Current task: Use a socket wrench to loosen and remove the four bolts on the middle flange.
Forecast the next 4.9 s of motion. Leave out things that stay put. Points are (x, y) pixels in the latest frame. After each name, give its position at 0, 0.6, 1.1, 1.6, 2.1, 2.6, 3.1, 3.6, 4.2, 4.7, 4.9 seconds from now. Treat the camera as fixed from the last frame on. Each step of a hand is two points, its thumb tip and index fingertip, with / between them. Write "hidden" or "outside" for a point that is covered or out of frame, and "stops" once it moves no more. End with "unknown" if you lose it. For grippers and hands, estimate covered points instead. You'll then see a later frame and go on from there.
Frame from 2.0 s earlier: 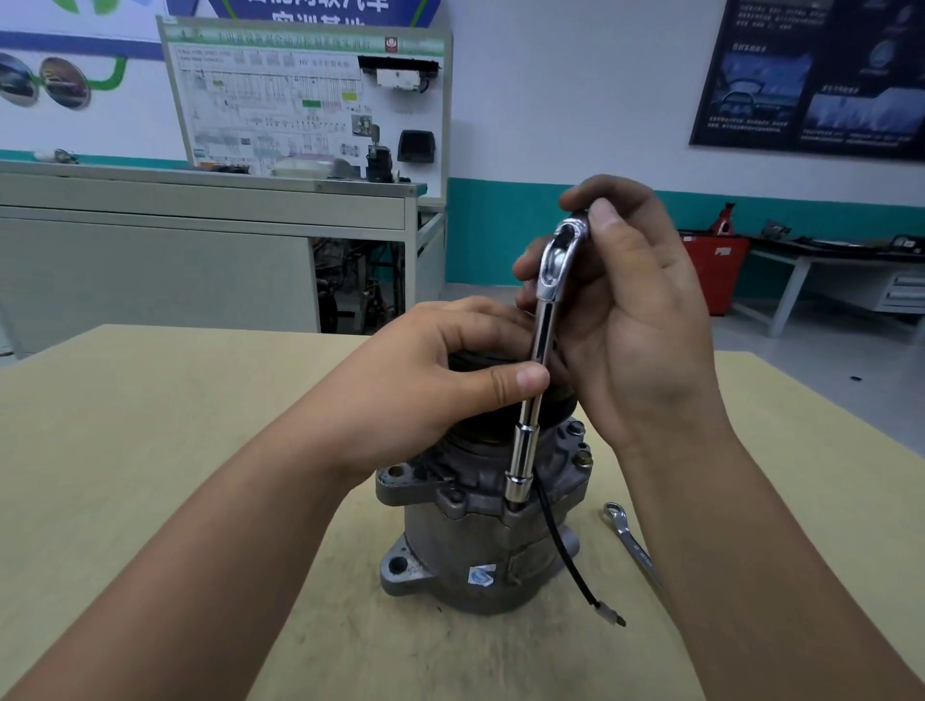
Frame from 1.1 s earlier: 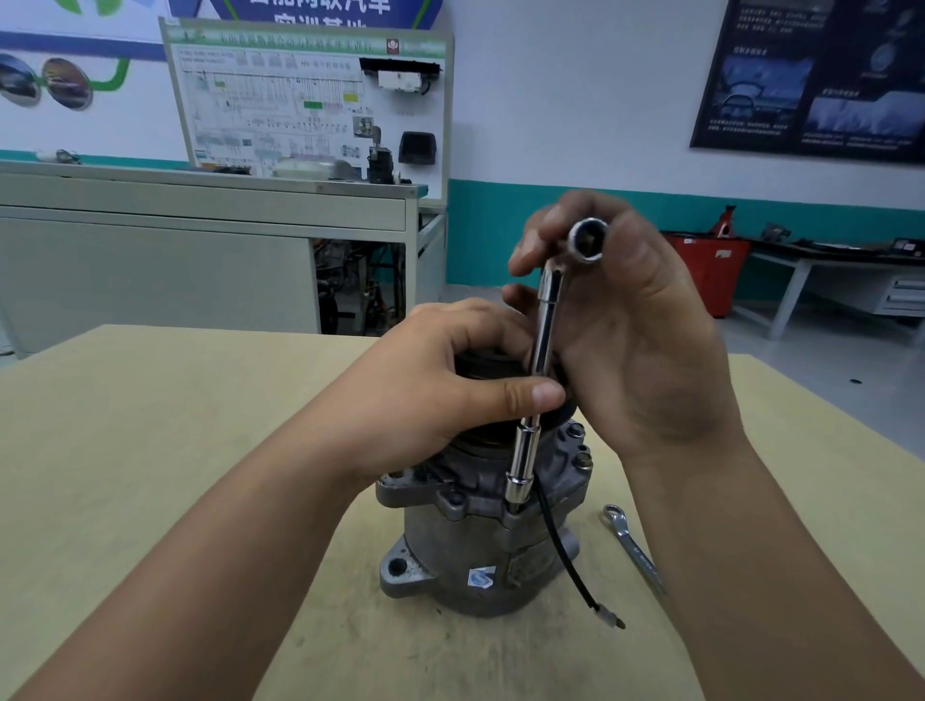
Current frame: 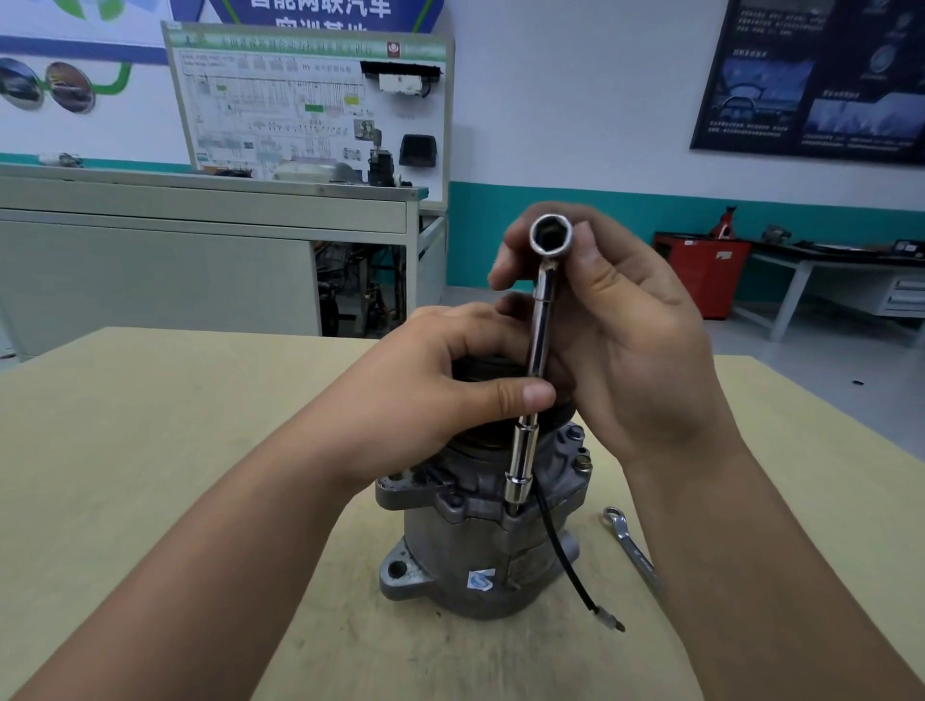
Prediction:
chrome L-shaped socket wrench: (536, 354) (536, 357) (541, 355) (538, 356) (531, 356) (541, 356) (550, 356) (555, 355) (537, 356) (536, 353) (550, 355)
left hand: (565, 393)/(558, 381) (547, 389)/(558, 383) (560, 391)/(550, 375) (555, 391)/(547, 378) (560, 397)/(569, 379) (553, 386)/(572, 381) (580, 403)/(559, 392) (574, 407)/(568, 381) (555, 391)/(543, 379) (553, 386)/(562, 383) (556, 395)/(559, 388)
right hand: (559, 231)/(509, 240) (589, 204)/(534, 220) (532, 235)/(493, 212) (547, 229)/(517, 214) (595, 222)/(558, 235) (607, 213)/(556, 251) (578, 212)/(550, 214) (546, 239)/(521, 212) (568, 238)/(529, 233) (596, 225)/(537, 222) (587, 221)/(541, 215)

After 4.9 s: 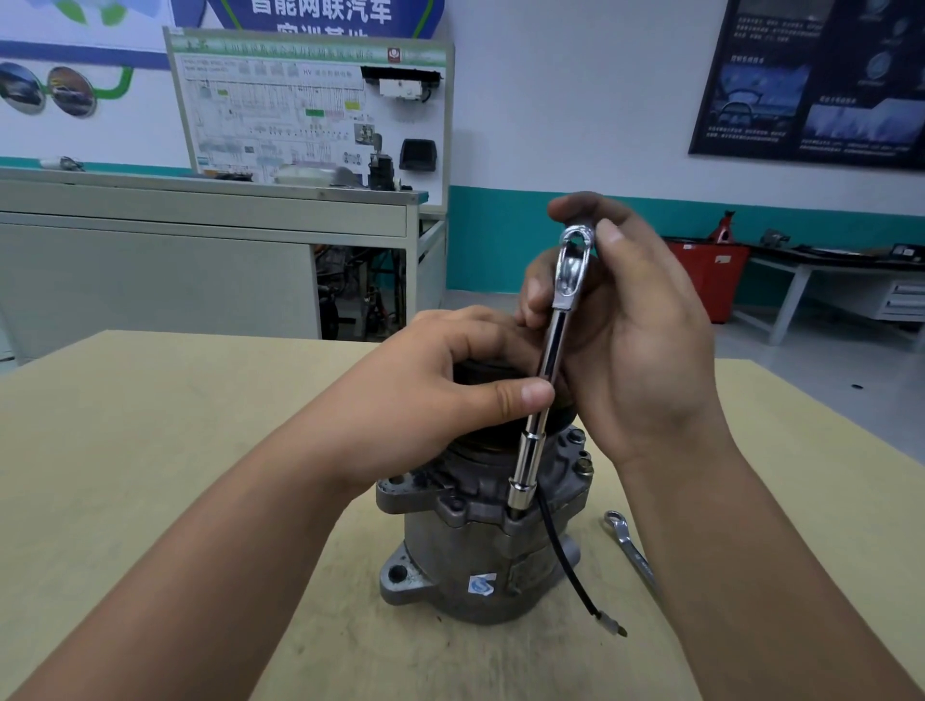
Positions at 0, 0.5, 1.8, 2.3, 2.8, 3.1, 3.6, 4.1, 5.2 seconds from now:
chrome L-shaped socket wrench: (551, 358) (541, 361) (573, 345) (568, 346) (563, 349) (563, 353) (562, 356) (563, 360) (636, 350)
gray compressor with black pulley: (484, 500) (484, 500) (484, 500) (484, 500) (484, 500) (484, 500) (484, 500) (484, 500) (493, 483)
hex-head flange bolt: (516, 515) (526, 509) (529, 499) (523, 509) (513, 488) (366, 463) (249, 554) stops
left hand: (558, 398)/(560, 391) (566, 400)/(544, 382) (538, 472)/(613, 430) (535, 472)/(552, 447) (514, 462)/(526, 460) (402, 433)/(415, 402) (263, 533)/(259, 527) (267, 539)/(258, 527) (489, 520)/(429, 436)
right hand: (588, 225)/(542, 219) (518, 261)/(530, 241) (581, 236)/(537, 221) (576, 233)/(532, 215) (565, 238)/(528, 215) (556, 245)/(528, 225) (554, 246)/(530, 232) (555, 250)/(534, 237) (621, 211)/(612, 221)

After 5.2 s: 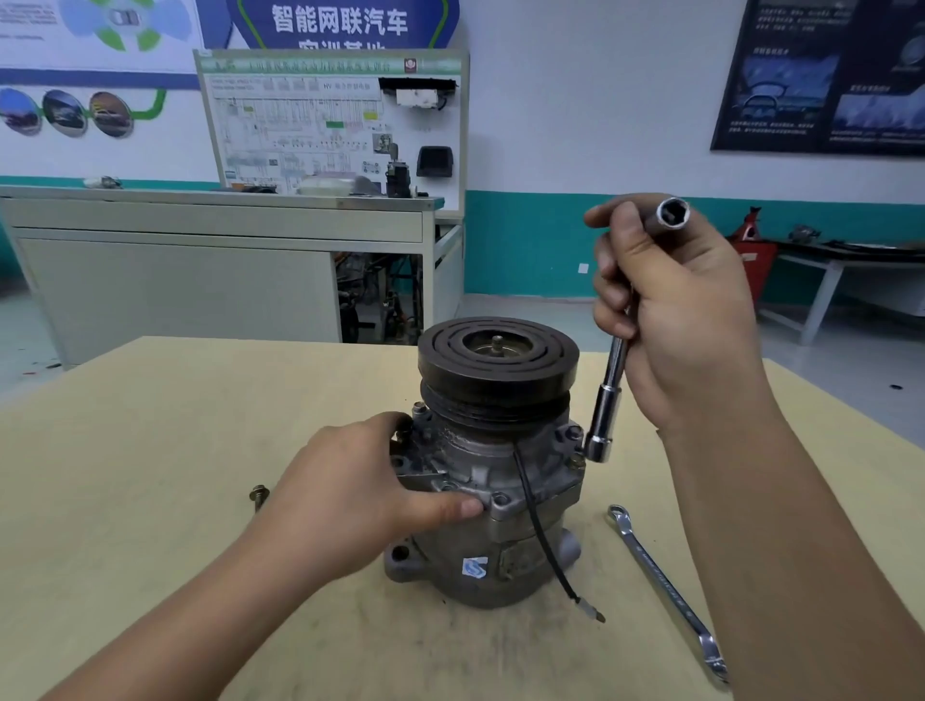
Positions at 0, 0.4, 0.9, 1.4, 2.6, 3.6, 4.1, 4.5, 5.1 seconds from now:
chrome L-shaped socket wrench: (620, 344) (579, 348) (519, 358) (487, 368) (480, 368) (458, 435) (450, 400) (456, 369) (475, 375)
gray compressor with black pulley: (490, 471) (476, 466) (468, 464) (455, 464) stops
left hand: (486, 505)/(433, 429) (419, 474)/(421, 391) (404, 440)/(415, 387) (400, 329)/(427, 298) (492, 354)/(522, 348) (450, 369)/(484, 371) (464, 386)/(494, 357) (465, 364)/(480, 381) (482, 339)/(510, 350)
right hand: (604, 214)/(592, 224) (618, 190)/(588, 266) (565, 218)/(536, 282) (456, 280)/(426, 233) (464, 280)/(458, 269) (357, 184)/(410, 280) (355, 191)/(428, 280) (388, 185)/(405, 282) (484, 222)/(439, 275)

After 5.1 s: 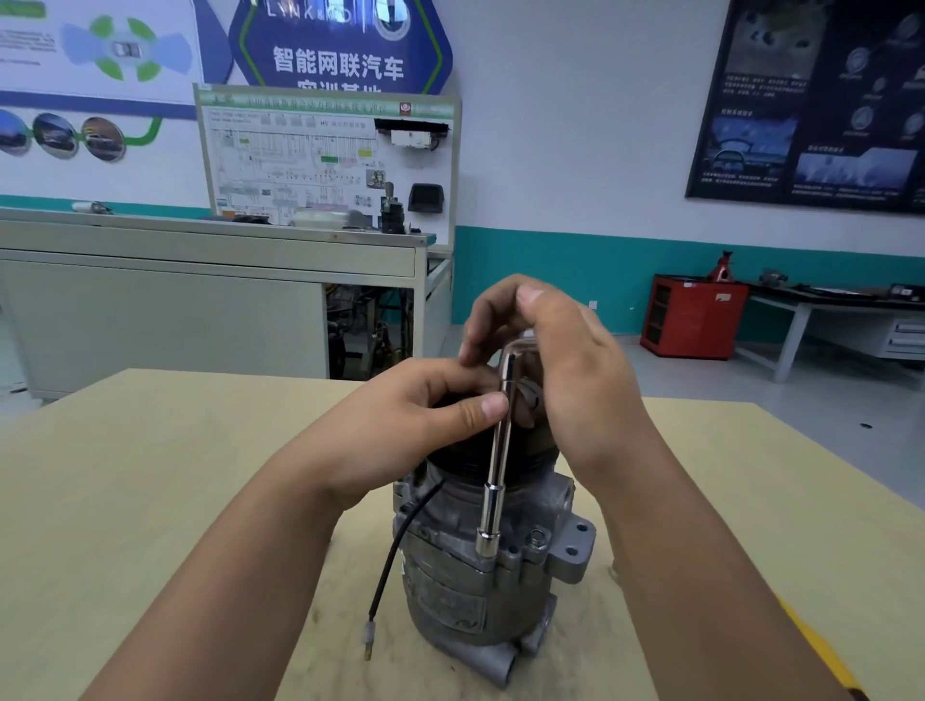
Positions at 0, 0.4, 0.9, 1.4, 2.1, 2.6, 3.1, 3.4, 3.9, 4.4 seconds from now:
left hand: (506, 404)/(531, 413) (524, 415)/(511, 428) (544, 429)/(507, 426) (515, 429)/(543, 416) (529, 433)/(504, 420) (515, 430)/(543, 415) (531, 437)/(507, 416) (514, 428)/(545, 414) (519, 437)/(509, 436) (527, 435)/(508, 423)
right hand: (515, 296)/(469, 344) (554, 290)/(500, 342) (483, 329)/(473, 309) (508, 340)/(472, 324) (541, 329)/(500, 338) (531, 306)/(513, 303) (485, 346)/(456, 314) (520, 348)/(497, 332) (540, 319)/(490, 338) (519, 316)/(494, 305)

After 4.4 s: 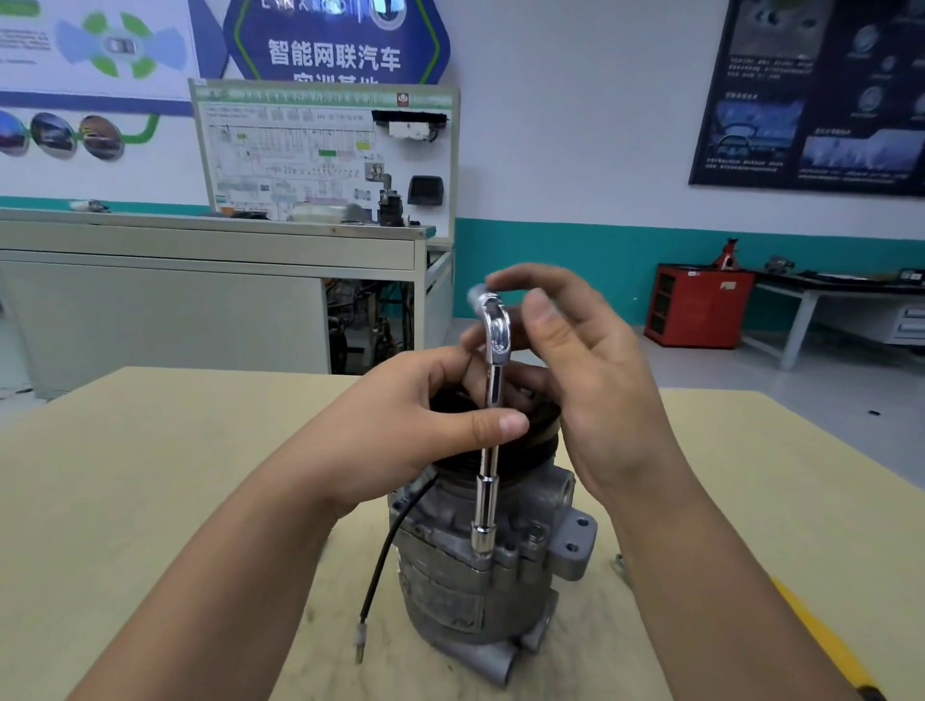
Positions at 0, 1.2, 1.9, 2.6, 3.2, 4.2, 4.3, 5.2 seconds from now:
left hand: (522, 427)/(503, 415) (522, 445)/(515, 418) (539, 453)/(494, 406) (519, 441)/(514, 426) (509, 439)/(533, 414) (511, 439)/(506, 423) (519, 438)/(494, 420) (515, 438)/(500, 409)
right hand: (511, 301)/(485, 289) (500, 338)/(494, 300) (471, 367)/(488, 348) (474, 364)/(479, 344) (484, 343)/(463, 384) (488, 341)/(459, 359) (474, 352)/(463, 366) (477, 372)/(497, 365)

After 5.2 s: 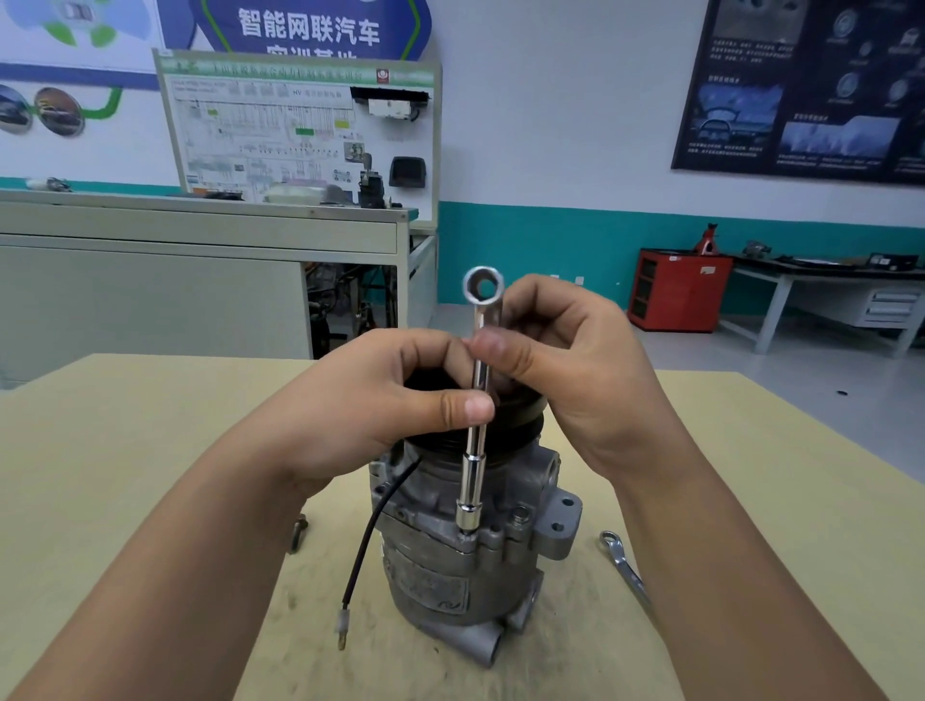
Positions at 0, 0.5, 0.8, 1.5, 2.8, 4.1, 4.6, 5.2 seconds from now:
left hand: (501, 417)/(485, 389) (485, 399)/(519, 389) (512, 418)/(486, 387) (494, 423)/(495, 393) (487, 417)/(504, 397) (496, 433)/(469, 400) (484, 422)/(498, 401) (506, 442)/(471, 394)
right hand: (460, 348)/(481, 341) (474, 322)/(456, 336) (451, 353)/(467, 340) (453, 353)/(462, 339) (460, 340)/(463, 349) (462, 344)/(471, 354) (462, 338)/(456, 352) (444, 365)/(473, 367)

